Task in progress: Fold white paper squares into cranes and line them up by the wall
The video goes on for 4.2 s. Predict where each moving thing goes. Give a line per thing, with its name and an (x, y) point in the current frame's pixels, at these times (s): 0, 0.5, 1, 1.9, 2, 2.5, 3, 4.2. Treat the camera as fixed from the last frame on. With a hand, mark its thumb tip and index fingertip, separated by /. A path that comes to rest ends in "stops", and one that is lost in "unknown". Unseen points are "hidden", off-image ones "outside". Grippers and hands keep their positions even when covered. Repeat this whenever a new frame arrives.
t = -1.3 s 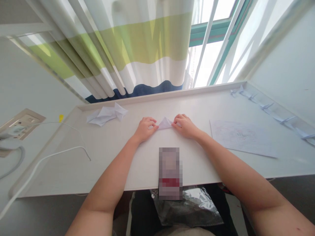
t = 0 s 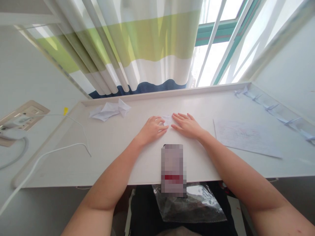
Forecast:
left hand: (166, 130)/(168, 129) (166, 136)/(171, 133) (163, 130)/(168, 120) (164, 130)/(165, 126) (163, 129)/(165, 125) (161, 124)/(164, 126) (162, 125)/(158, 129) (163, 126)/(167, 125)
right hand: (171, 126)/(170, 117) (173, 122)/(172, 116) (175, 123)/(168, 117) (176, 125)/(171, 125) (175, 125)/(171, 124) (176, 123)/(173, 125) (177, 126)/(178, 127) (172, 128)/(165, 126)

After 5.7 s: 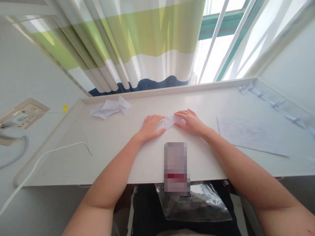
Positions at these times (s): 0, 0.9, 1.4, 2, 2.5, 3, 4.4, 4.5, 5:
left hand: (164, 129)/(165, 119) (162, 125)/(167, 124) (161, 126)/(163, 122) (164, 127)/(166, 126) (163, 124)/(161, 126) (162, 124)/(164, 114) (162, 125)/(166, 116) (162, 125)/(166, 117) (164, 127)/(168, 126)
right hand: (175, 123)/(172, 116) (178, 123)/(176, 124) (184, 123)/(175, 123) (181, 126)/(177, 126) (181, 122)/(179, 122) (182, 124)/(177, 123) (175, 121)/(172, 118) (174, 122)/(172, 119) (181, 123)/(179, 126)

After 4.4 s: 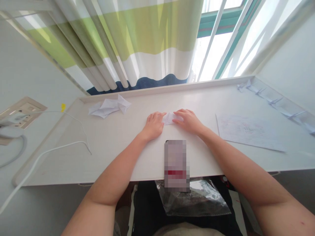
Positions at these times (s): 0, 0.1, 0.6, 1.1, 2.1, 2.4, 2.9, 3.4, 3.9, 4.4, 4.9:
left hand: (161, 124)/(166, 115) (161, 123)/(166, 115) (163, 125)/(167, 124) (168, 131)/(170, 126) (164, 119)/(169, 113) (170, 129)/(174, 121) (168, 130)/(173, 125) (167, 127)/(169, 115) (168, 133)/(172, 124) (167, 126)/(169, 125) (165, 123)/(167, 120)
right hand: (174, 120)/(172, 116) (174, 120)/(171, 117) (181, 121)/(178, 124) (182, 127)/(174, 124) (178, 122)/(178, 114) (178, 123)/(170, 120) (176, 117)/(176, 110) (178, 119)/(177, 120) (186, 121)/(176, 124) (177, 125)/(174, 125) (179, 121)/(174, 116)

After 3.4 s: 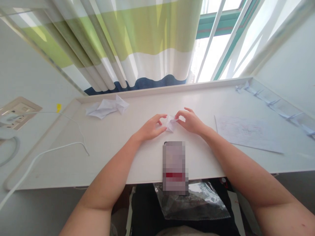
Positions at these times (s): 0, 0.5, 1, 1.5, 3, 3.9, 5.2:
small folded white paper: (170, 123) (172, 122) (170, 120) (170, 122) (170, 121) (172, 116) (168, 118)
left hand: (165, 128)/(168, 116) (167, 134)/(171, 125) (166, 127)/(167, 126) (163, 124)/(165, 121) (162, 123)/(163, 119) (165, 119)/(164, 118) (169, 117)/(167, 116)
right hand: (177, 120)/(175, 121) (184, 123)/(175, 125) (176, 126)/(173, 126) (177, 122)/(173, 117) (175, 121)/(174, 118) (178, 112)/(178, 109) (169, 117)/(169, 117)

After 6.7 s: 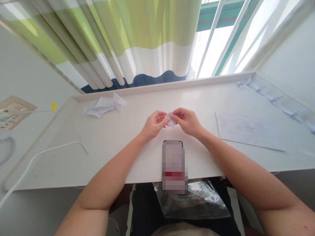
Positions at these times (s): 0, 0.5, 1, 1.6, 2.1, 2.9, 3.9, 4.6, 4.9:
small folded white paper: (171, 120) (170, 116) (173, 114) (172, 112) (172, 112) (168, 114) (171, 114) (170, 115) (170, 118)
left hand: (173, 120)/(167, 116) (169, 114)/(162, 120) (170, 116)/(167, 120) (167, 117)/(166, 117) (170, 116)/(164, 117) (166, 116)/(160, 116) (167, 115)/(163, 116) (168, 115)/(161, 112) (170, 116)/(167, 117)
right hand: (169, 115)/(171, 118) (170, 115)/(172, 116) (173, 111)/(177, 114) (171, 113)/(175, 112) (170, 116)/(174, 116) (171, 115)/(173, 115) (168, 119)/(170, 113) (171, 114)/(172, 116) (171, 114)/(172, 118)

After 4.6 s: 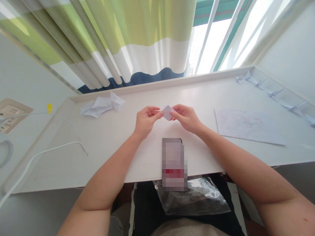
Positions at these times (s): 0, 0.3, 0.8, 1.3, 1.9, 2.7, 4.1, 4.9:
small folded white paper: (168, 113) (169, 116) (169, 116) (168, 118) (164, 116) (170, 105) (171, 113) (171, 113)
left hand: (166, 113)/(159, 110) (168, 114)/(166, 115) (169, 114)/(167, 118) (175, 119)/(169, 119) (164, 113)/(164, 115) (174, 105)/(169, 109) (170, 114)/(170, 116) (170, 114)/(169, 117)
right hand: (169, 112)/(170, 114) (169, 112)/(170, 116) (169, 111)/(172, 117) (167, 110)/(172, 116) (161, 114)/(167, 118) (173, 103)/(174, 109) (173, 115)/(171, 117) (174, 113)/(173, 116)

